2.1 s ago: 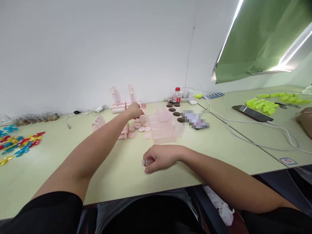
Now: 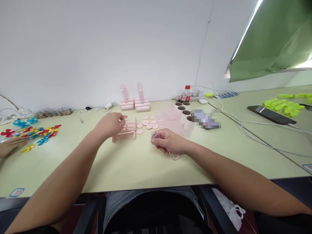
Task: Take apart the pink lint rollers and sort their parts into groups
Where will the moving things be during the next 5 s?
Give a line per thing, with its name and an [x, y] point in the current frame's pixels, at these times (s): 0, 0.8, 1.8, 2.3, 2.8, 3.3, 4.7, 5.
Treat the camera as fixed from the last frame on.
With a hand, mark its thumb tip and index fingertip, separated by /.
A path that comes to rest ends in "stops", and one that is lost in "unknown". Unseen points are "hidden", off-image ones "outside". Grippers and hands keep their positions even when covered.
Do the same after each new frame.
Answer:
pink roller frame: [126, 125] [127, 124] [128, 122] [128, 122] [128, 123] [124, 126] [122, 129] [122, 129]
clear pink handle sleeve: [157, 136] [154, 143] [154, 143] [154, 145] [156, 139] [136, 135] [134, 128] [144, 128]
pink handle core with loop: [175, 156] hidden hidden hidden [175, 158] hidden hidden [144, 138]
left hand: [139, 123]/[138, 127] [139, 129]/[140, 118] [146, 133]/[141, 133] [143, 134]/[140, 135] [141, 130]/[142, 127] [144, 126]/[140, 123] [138, 128]/[139, 126] [153, 118]/[152, 123]
right hand: [165, 143]/[171, 146] [163, 151]/[171, 151] [164, 152]/[172, 151] [164, 152]/[170, 152] [164, 144]/[170, 147] [153, 145]/[149, 142] [145, 135]/[149, 133] [153, 117]/[161, 123]

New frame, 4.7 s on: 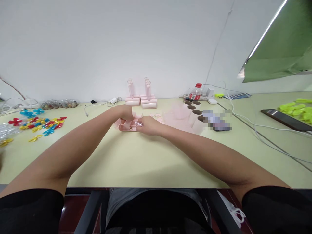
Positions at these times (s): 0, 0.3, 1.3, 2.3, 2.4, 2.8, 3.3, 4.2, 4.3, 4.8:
clear pink handle sleeve: [140, 124] [152, 124] [163, 132] [145, 60] [112, 84] [110, 125] stops
pink handle core with loop: hidden [150, 135] [154, 139] [159, 188] [163, 169] [168, 177] [172, 174] [152, 173] [122, 166] [108, 126]
left hand: [143, 123]/[144, 121] [159, 114]/[158, 120] unknown
right hand: [150, 131]/[154, 130] [161, 113]/[168, 120] [177, 123]/[179, 132] [175, 25]/[166, 63] [140, 59]/[143, 78] [127, 125]/[130, 123] [127, 123]/[128, 119] [126, 117]/[124, 113] [128, 114]/[128, 111] [158, 145]/[158, 145]

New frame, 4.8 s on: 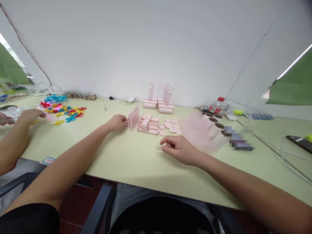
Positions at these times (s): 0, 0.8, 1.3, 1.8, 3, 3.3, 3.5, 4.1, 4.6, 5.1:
pink roller frame: [167, 107] [167, 107] [167, 107] [167, 102] [167, 128] [157, 119] [158, 121] [162, 122] [163, 124] [173, 122]
translucent pink roller cover: [166, 111] [166, 111] [166, 111] [167, 107] [192, 141] [210, 110] [198, 108] [191, 118] [191, 120] [200, 118]
white adhesive roll: hidden hidden hidden hidden [174, 133] [164, 122] [165, 123] [168, 126] [169, 127] [180, 125]
clear pink handle sleeve: [169, 98] [169, 98] [169, 98] [167, 94] [151, 119] [142, 114] [144, 114] [146, 115] [148, 116] [157, 119]
pink handle core with loop: [171, 90] [171, 90] [171, 90] hidden [138, 111] [127, 108] [128, 108] [131, 108] [133, 108] [140, 114]
left hand: [143, 127]/[142, 125] [136, 111]/[135, 109] [183, 90]/[185, 84] [183, 95]/[180, 92] [184, 125]/[180, 130] [173, 114]/[170, 120] [175, 115]/[172, 122] [179, 117]/[174, 123] [180, 119]/[176, 123] [191, 128]/[187, 133]
right hand: [177, 148]/[176, 149] [186, 160]/[184, 161] [188, 163]/[186, 163] [189, 162]/[186, 162] [206, 142]/[210, 125] [231, 112]/[233, 97] [218, 110]/[221, 104] [199, 118]/[201, 120] [201, 122]/[203, 123] [190, 134]/[192, 127]

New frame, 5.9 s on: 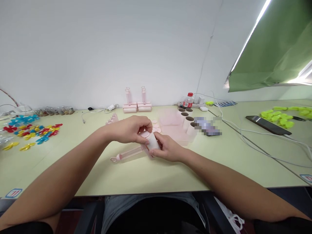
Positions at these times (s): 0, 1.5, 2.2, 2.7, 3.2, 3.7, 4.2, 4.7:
pink roller frame: [146, 148] [141, 156] stops
white adhesive roll: [153, 143] [163, 127] [155, 134] [154, 136] [161, 127] [156, 129] [151, 128] [138, 118]
round pink end cap: [146, 135] [164, 120] [148, 128] [143, 133] [145, 132] hidden hidden hidden
round pink end cap: hidden hidden hidden hidden hidden hidden [159, 135] [154, 142]
left hand: [162, 143]/[163, 136] [164, 135]/[167, 135] [158, 129]/[160, 123] [162, 139]/[159, 131] [164, 130]/[159, 126] [162, 126]/[161, 130] [158, 122]/[156, 128] [145, 115]/[144, 121]
right hand: [165, 153]/[167, 145] [170, 134]/[173, 130] [166, 141]/[166, 133] [168, 142]/[168, 133] [174, 133]/[176, 129] [171, 135]/[170, 127] [172, 136]/[168, 125] [170, 144]/[169, 134]

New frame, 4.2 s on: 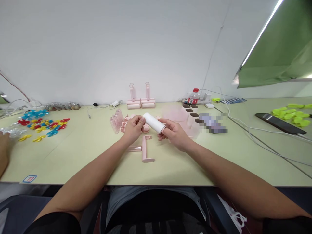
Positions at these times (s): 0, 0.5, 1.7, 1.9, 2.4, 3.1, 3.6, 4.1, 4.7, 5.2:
pink roller frame: [145, 149] [145, 149] [145, 149] [145, 149] [145, 149] [153, 138] [161, 138] [162, 136] [165, 128] [142, 113]
white adhesive roll: [154, 124] [142, 113] [205, 96] [209, 110] [201, 118] [196, 114] stops
round pink end cap: [162, 131] [157, 137] hidden hidden hidden hidden hidden hidden hidden hidden
clear pink handle sleeve: [135, 149] [135, 149] [135, 149] [135, 149] [135, 149] [144, 136] [152, 137] [153, 136] [151, 136] [147, 132]
left hand: [161, 117]/[159, 124] [149, 110]/[148, 116] [169, 126]/[164, 134] [166, 124]/[161, 133] [156, 138]/[149, 139] [165, 145]/[163, 143] [171, 142]/[169, 140] [174, 137]/[175, 139] [177, 145]/[177, 130] [174, 133]/[173, 130]
right hand: [175, 132]/[171, 121] [173, 140]/[172, 129] [212, 102]/[220, 92] [220, 111]/[225, 105] [209, 123]/[210, 116] [225, 105]/[226, 103] [172, 135]/[167, 136] [176, 133]/[170, 134] [178, 127]/[179, 126] [162, 109]/[162, 117]

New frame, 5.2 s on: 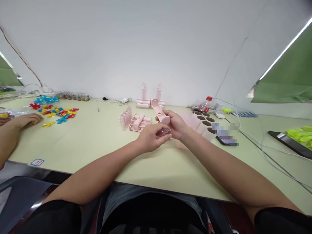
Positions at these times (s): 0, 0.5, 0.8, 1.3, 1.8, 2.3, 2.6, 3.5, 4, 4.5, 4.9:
pink roller frame: [159, 112] [148, 111] [145, 123] [142, 127] [140, 125] stops
clear pink handle sleeve: [164, 131] [168, 148] [167, 149] [168, 150] [169, 151] [169, 151] [162, 138] [152, 121] [84, 91] [107, 112] [118, 122]
pink handle core with loop: hidden hidden hidden hidden hidden hidden hidden [155, 131] [142, 159] [146, 157] [145, 156]
left hand: [186, 136]/[184, 133] [193, 153]/[192, 149] [193, 154]/[192, 149] [194, 155]/[193, 150] [194, 155]/[193, 152] [194, 156]/[193, 152] [189, 144]/[187, 137] [165, 108]/[166, 120] [81, 75]/[103, 92] unknown
right hand: [175, 110]/[174, 119] [161, 113]/[163, 109] [159, 120]/[161, 117] [158, 121]/[160, 118] [156, 120]/[156, 115] [164, 113]/[161, 109] [169, 113]/[166, 110] [171, 136]/[173, 146] [160, 168]/[166, 173] [160, 161]/[166, 164] [160, 160]/[166, 164]

